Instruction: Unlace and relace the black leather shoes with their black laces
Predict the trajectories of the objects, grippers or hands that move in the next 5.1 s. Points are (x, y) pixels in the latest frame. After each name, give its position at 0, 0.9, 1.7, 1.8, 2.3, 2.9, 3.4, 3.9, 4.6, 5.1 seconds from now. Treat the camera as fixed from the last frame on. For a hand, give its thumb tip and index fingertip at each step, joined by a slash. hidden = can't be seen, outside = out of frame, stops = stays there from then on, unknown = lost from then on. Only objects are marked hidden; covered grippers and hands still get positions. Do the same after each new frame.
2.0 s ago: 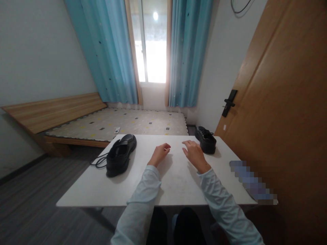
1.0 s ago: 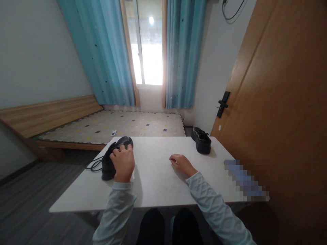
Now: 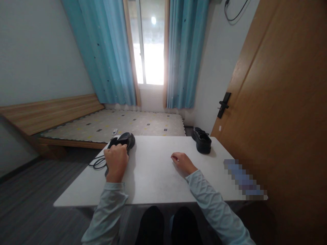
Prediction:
black leather shoe: (120, 151) (163, 154) (168, 160) (167, 159) (168, 158) (169, 160) (169, 160) (169, 160) (167, 149) (167, 149)
gray insole: hidden (118, 160) (118, 160) (118, 160) (118, 160) (118, 160) (119, 155) (142, 138) (167, 157) (171, 160)
left hand: (125, 150)/(126, 148) (169, 161)/(170, 156) (177, 166)/(178, 165) (177, 166)/(177, 165) (175, 165)/(177, 162) (153, 146)/(152, 144) (124, 155)/(125, 156) (141, 145)/(143, 140) (178, 166)/(182, 159) (185, 178)/(186, 179)
right hand: (173, 158)/(171, 160) (175, 153)/(173, 149) (181, 149)/(177, 147) (180, 148)/(176, 148) (178, 149)/(176, 147) (178, 149)/(176, 146) (178, 149)/(176, 145) (178, 149)/(176, 145) (183, 145)/(180, 143) (183, 147)/(182, 145)

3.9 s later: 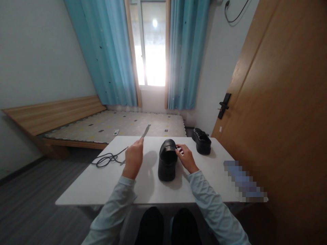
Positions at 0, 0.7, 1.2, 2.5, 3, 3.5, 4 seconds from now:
black leather shoe: (168, 160) (165, 150) (165, 150) (168, 150) (168, 150) (167, 155) (168, 156)
gray insole: (141, 139) (164, 158) (169, 160) (169, 191) (167, 192) (176, 177) (168, 172)
left hand: (141, 145)/(143, 140) (175, 166)/(180, 159) (183, 178)/(183, 179) (166, 155)/(170, 154) (168, 155)/(169, 156) (167, 154)/(167, 156) (173, 157)/(170, 159)

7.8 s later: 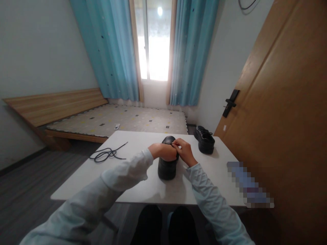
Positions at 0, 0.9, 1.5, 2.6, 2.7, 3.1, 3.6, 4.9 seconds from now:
black shoelace: (107, 154) (107, 154) (107, 154) (107, 154) (107, 154) (102, 156) (109, 158) (117, 159)
left hand: (175, 154)/(174, 155) (169, 176)/(173, 163) (170, 176)/(172, 165) (152, 144)/(154, 145) (138, 147)/(141, 148) (123, 154)/(125, 156) (139, 149)/(144, 147) (162, 145)/(163, 143)
right hand: (173, 144)/(173, 146) (173, 144)/(172, 146) (173, 144)/(173, 146) (174, 145)/(174, 147) (174, 145)/(174, 147) (174, 146)/(173, 146) (173, 151)/(171, 150) (166, 148)/(164, 142)

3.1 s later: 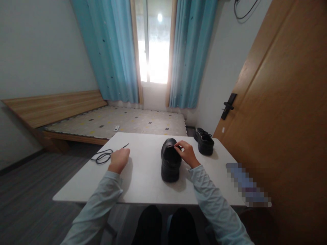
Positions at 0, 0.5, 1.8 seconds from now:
black shoelace: (105, 157) (113, 159) (121, 159)
left hand: (125, 155)/(127, 157) (141, 150)/(146, 148) (164, 146)/(164, 144)
right hand: (176, 147)/(174, 147) (174, 152)/(172, 151) (167, 149)/(165, 143)

